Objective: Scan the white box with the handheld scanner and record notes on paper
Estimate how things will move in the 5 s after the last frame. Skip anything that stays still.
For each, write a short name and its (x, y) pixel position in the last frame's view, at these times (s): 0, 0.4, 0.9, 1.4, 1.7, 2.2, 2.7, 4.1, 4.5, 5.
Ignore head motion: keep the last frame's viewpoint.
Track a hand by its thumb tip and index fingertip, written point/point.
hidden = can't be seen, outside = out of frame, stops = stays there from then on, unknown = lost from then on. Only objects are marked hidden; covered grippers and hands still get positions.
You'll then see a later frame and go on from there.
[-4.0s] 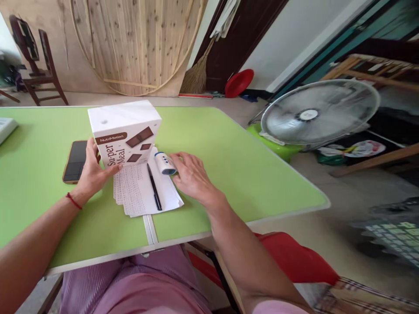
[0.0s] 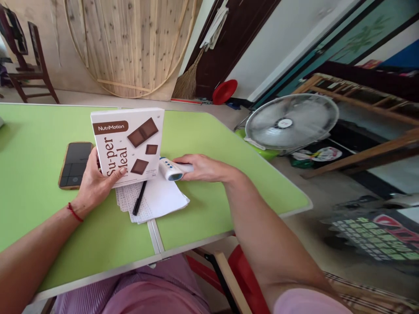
white Super Meal box: (128, 147) (122, 136) (126, 144) (132, 142) stops
black pen: (139, 197) (139, 197) (139, 195) (188, 175) (187, 172) (181, 179) stops
left hand: (129, 168)/(113, 154) (125, 161)/(107, 143) (122, 165)/(108, 145) (118, 178)/(114, 169) (161, 247)/(166, 212) (161, 243)/(162, 210) (152, 225)/(152, 212) (152, 225)/(151, 210) stops
right hand: (181, 180)/(168, 169) (180, 171)/(169, 163) (149, 181)/(144, 184) (165, 178)/(161, 178) (157, 178)/(159, 176) (152, 182)/(154, 182) (152, 182)/(155, 185) stops

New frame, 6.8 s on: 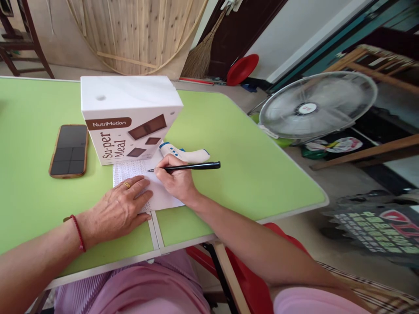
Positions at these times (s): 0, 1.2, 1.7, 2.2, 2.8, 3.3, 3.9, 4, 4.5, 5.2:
white Super Meal box: (130, 125) (130, 125) (130, 125) (129, 130) (128, 137) (128, 137) (130, 136) (133, 136) stops
white and blue handheld scanner: (183, 155) (183, 155) (183, 155) (183, 155) (173, 154) (188, 140) (157, 190) stops
black pen: (184, 167) (186, 180) (163, 189) (166, 187) stops
left hand: (149, 214)/(149, 198) (148, 214)/(149, 197) (120, 172)/(109, 166) unknown
right hand: (156, 169)/(160, 172) (157, 169)/(153, 171) (161, 169)/(152, 165) (158, 176)/(158, 178) (179, 159)/(170, 152) (188, 157)/(188, 143) (143, 202)/(145, 203) (143, 201)/(144, 202) (142, 201)/(142, 205) (140, 199)/(140, 203)

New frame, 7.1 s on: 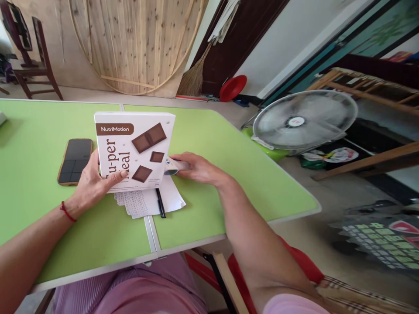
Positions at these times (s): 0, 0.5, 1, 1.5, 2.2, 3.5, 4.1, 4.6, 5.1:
white Super Meal box: (134, 152) (134, 145) (136, 138) stops
black pen: (160, 201) (160, 201) (160, 201) (156, 200) (184, 181) (178, 184) stops
right hand: (175, 172)/(166, 163) (180, 174)/(166, 161) (163, 170)/(158, 174) (159, 180)/(158, 189) (154, 183)/(157, 183) stops

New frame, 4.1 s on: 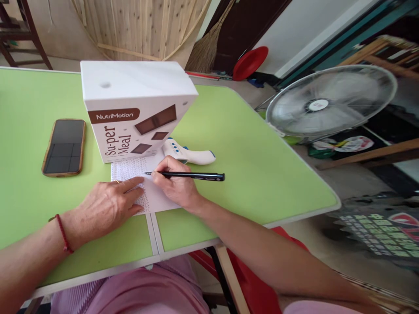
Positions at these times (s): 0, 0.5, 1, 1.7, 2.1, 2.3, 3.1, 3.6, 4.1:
white Super Meal box: (136, 117) (136, 117) (136, 117) (136, 117) (136, 117) (136, 117) (136, 117) (128, 120) (121, 123)
white and blue handheld scanner: (187, 154) (187, 154) (187, 154) (187, 154) (187, 154) (187, 154) (187, 154) (187, 154) (173, 151)
black pen: (185, 175) (187, 174) (186, 174) (187, 172) (190, 173) (188, 173) (191, 180) (165, 187) (165, 187)
right hand: (154, 172)/(160, 176) (156, 170)/(162, 175) (155, 172)/(161, 175) (157, 171)/(163, 175) (159, 169)/(163, 174) (157, 170)/(162, 174) (158, 167)/(157, 171) (162, 172)/(151, 171) (173, 163)/(165, 160)

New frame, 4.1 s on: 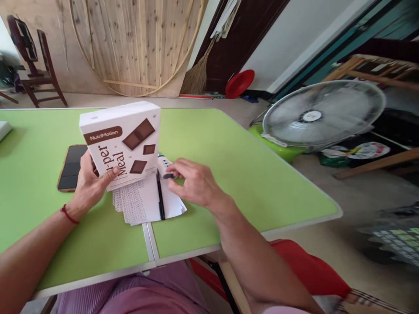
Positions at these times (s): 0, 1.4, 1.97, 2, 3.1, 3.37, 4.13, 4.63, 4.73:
white Super Meal box: (122, 147) (135, 157) (134, 157) (134, 157) (133, 157) (132, 157) (129, 158) (122, 148) (120, 146)
white and blue handheld scanner: (166, 167) (149, 208) (150, 207) (150, 207) (149, 207) (149, 207) (179, 174) (175, 172) (173, 172)
left hand: (120, 168)/(109, 153) (129, 181)/(123, 168) (130, 181)/(123, 166) (130, 181)/(123, 166) (129, 181)/(122, 166) (129, 181)/(122, 167) (126, 180)/(116, 164) unknown
right hand: (170, 178)/(163, 175) (139, 218)/(143, 218) (141, 217)/(142, 223) (141, 216)/(142, 224) (137, 217)/(139, 219) (137, 218)/(138, 217) (188, 181)/(170, 170) (183, 179)/(172, 166) (184, 179)/(171, 167)

